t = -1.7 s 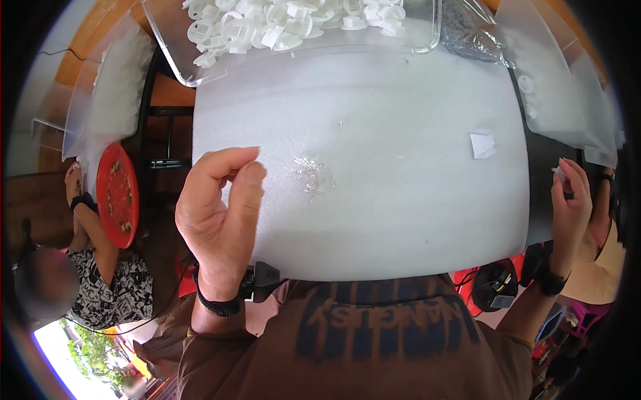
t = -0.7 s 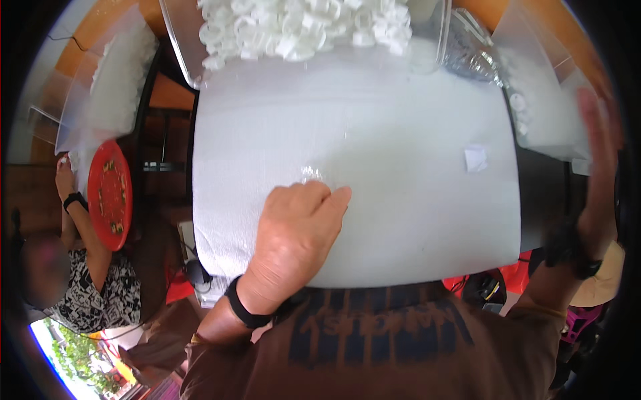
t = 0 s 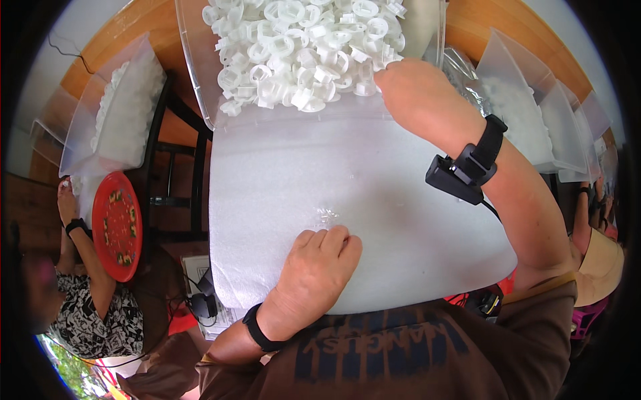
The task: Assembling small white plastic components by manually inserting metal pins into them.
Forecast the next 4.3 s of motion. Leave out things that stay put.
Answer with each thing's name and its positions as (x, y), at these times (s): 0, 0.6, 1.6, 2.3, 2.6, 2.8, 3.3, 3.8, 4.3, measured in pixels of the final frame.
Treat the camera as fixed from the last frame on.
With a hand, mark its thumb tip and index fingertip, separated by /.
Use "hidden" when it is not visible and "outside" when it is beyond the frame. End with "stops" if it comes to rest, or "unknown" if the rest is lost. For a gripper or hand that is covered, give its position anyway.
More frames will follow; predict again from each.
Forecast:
white round plastic component: hidden hidden (431, 190) (421, 189) (405, 176) (411, 179) (420, 184) stops
two-legged metal pin: hidden hidden hidden (409, 203) (397, 183) (404, 192) (405, 193) (402, 191) (407, 195)
left hand: (339, 255)/(350, 244) (342, 265)/(355, 257) (353, 272)/(371, 257) (393, 211)/(400, 190) (377, 192)/(382, 171) (390, 204)/(396, 181) (393, 197)/(394, 183) (390, 199)/(387, 182) (396, 210)/(394, 197)
right hand: (395, 91)/(395, 91) (392, 139)/(391, 139) (437, 205)/(437, 179) (444, 191)/(408, 160) (427, 179)/(394, 148) (432, 182)/(402, 150) (440, 199)/(408, 156) (438, 201)/(411, 156) (431, 218)/(424, 162)

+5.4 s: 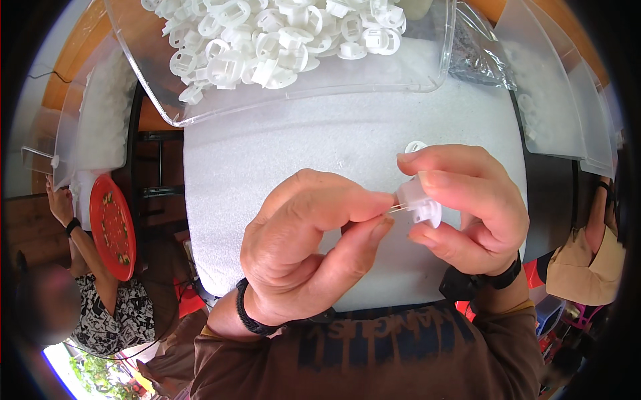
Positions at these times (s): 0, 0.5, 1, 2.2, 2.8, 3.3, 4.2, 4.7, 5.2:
white round plastic component: (420, 201) (412, 202) (415, 202) (428, 212) (431, 212) (426, 211) (428, 195) (426, 205) (423, 200)
two-legged metal pin: (398, 208) (392, 208) (397, 207) (402, 218) (404, 215) (406, 214) (412, 216) (415, 225) (399, 218)
left hand: (376, 222)/(373, 205) (369, 222)/(373, 199) (375, 224)/(377, 207) (380, 235)/(378, 218) (381, 227)/(381, 211) (379, 227)/(378, 211) (391, 239)/(390, 219) (388, 237)/(395, 227) (396, 239)/(392, 203)
right hand: (415, 234)/(423, 178) (409, 237)/(412, 172) (414, 235)/(411, 176) (452, 261)/(415, 161) (463, 240)/(410, 168) (450, 255)/(414, 159) (438, 245)/(444, 191) (436, 247)/(435, 204) (435, 245)/(431, 197)

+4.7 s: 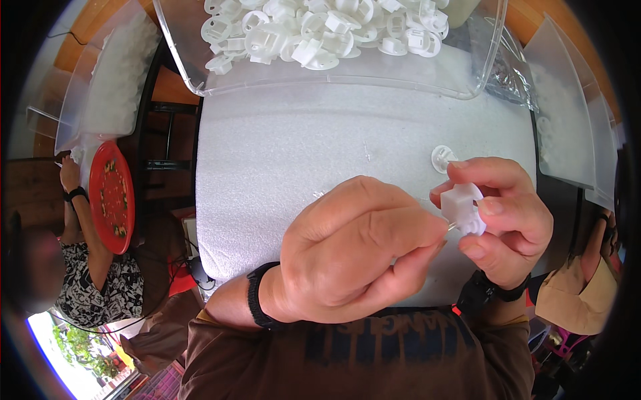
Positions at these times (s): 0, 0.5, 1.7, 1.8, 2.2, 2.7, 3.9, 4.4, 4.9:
white round plastic component: (464, 208) (461, 203) (457, 231) (461, 244) (468, 282) hidden hidden hidden hidden
two-legged metal pin: (452, 226) (436, 218) (434, 227) hidden hidden hidden hidden hidden hidden
left hand: (420, 236)/(437, 225) (429, 239)/(436, 202) (415, 214)/(417, 209) (416, 226)/(419, 224) (419, 265)/(421, 253) (334, 263)/(340, 248) (323, 241)/(326, 231) (332, 248)/(335, 248) (332, 272)/(329, 270)
right hand: (465, 251)/(477, 208) (464, 248)/(473, 200) (444, 255)/(473, 214) (443, 263)/(476, 230) (447, 295)/(484, 278) unknown

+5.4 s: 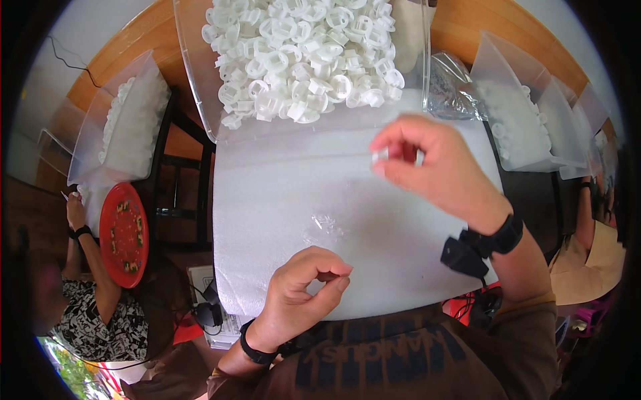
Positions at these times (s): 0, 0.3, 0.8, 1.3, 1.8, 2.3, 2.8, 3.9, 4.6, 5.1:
white round plastic component: (381, 155) (392, 214) (391, 206) (422, 260) (420, 266) (421, 265) (427, 272) (431, 279) stops
two-legged metal pin: (357, 274) (365, 276) (378, 274) (395, 271) (401, 279) (396, 288) (408, 286) (421, 292) (420, 290) hidden
left hand: (341, 281)/(345, 273) (351, 282)/(356, 272) (365, 267)/(367, 258) (379, 271)/(378, 262) (386, 285)/(387, 277) (382, 294)/(384, 286) (397, 289)/(393, 282) (398, 300)/(410, 292) (392, 296)/(408, 291) (400, 296)/(412, 288)
right hand: (390, 163)/(387, 149) (397, 222)/(393, 209) (396, 219)/(395, 191) (439, 269)/(408, 230) (442, 261)/(406, 238) (444, 256)/(405, 235) (446, 273)/(412, 232) (454, 273)/(406, 261) (450, 285)/(415, 253) (442, 293)/(421, 251)

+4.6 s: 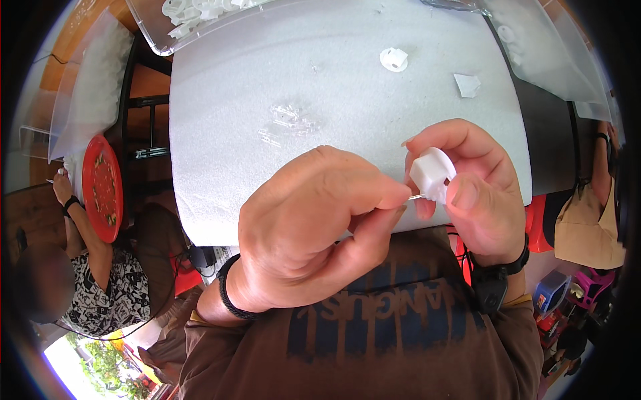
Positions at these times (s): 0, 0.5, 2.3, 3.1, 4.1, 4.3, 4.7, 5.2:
white round plastic component: (394, 59) (394, 59) (394, 59) (394, 59) (396, 150) (389, 147) (396, 148) (393, 152)
white round plastic component: (433, 174) (429, 176) (549, 132) hidden hidden hidden hidden hidden
left hand: (374, 207)/(396, 196) (386, 207)/(402, 192) (303, 190)/(303, 181) (283, 162)/(281, 151) (261, 144)/(260, 137) (261, 145)/(260, 139) (257, 147)/(252, 142) (255, 153)/(257, 142)
right hand: (464, 185)/(406, 144) (451, 201)/(414, 139) (546, 132)/(554, 124) (564, 47)/(560, 26) (409, 162)/(401, 134) (409, 155)/(391, 130) (416, 152)/(392, 124) (406, 157)/(385, 133)

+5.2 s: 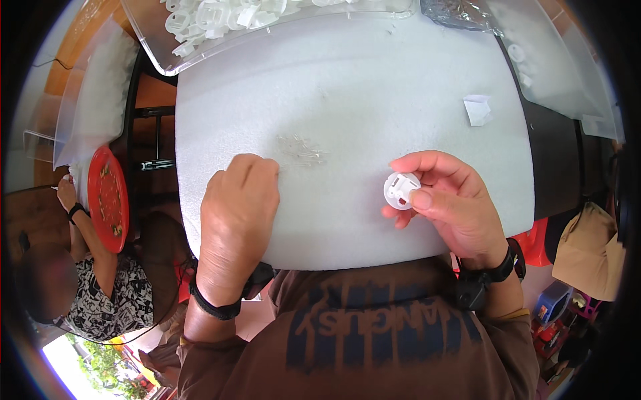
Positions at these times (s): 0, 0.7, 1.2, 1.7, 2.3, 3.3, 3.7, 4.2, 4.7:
white round plastic component: (402, 190) (399, 196) (418, 206) (427, 219) (435, 229) (440, 218) (421, 242) (418, 231) (417, 226)
two-legged metal pin: hidden hidden (397, 214) (403, 221) (413, 229) (404, 217) (398, 215) (392, 214) (395, 221)
left hand: (265, 180)/(267, 170) (339, 209)/(347, 200) (370, 226)/(380, 215) (380, 229)/(391, 212) (384, 240)/(400, 230) (389, 232)/(394, 215) (378, 217)/(360, 179) (386, 225)/(371, 185) (374, 219)/(383, 206)
right hand: (414, 194)/(395, 167) (417, 207)/(397, 162) (441, 215)/(417, 171) (450, 216)/(416, 179) (457, 237)/(427, 174) (460, 228)/(434, 170) (439, 261)/(418, 206) (436, 244)/(409, 187) (444, 225)/(401, 175)

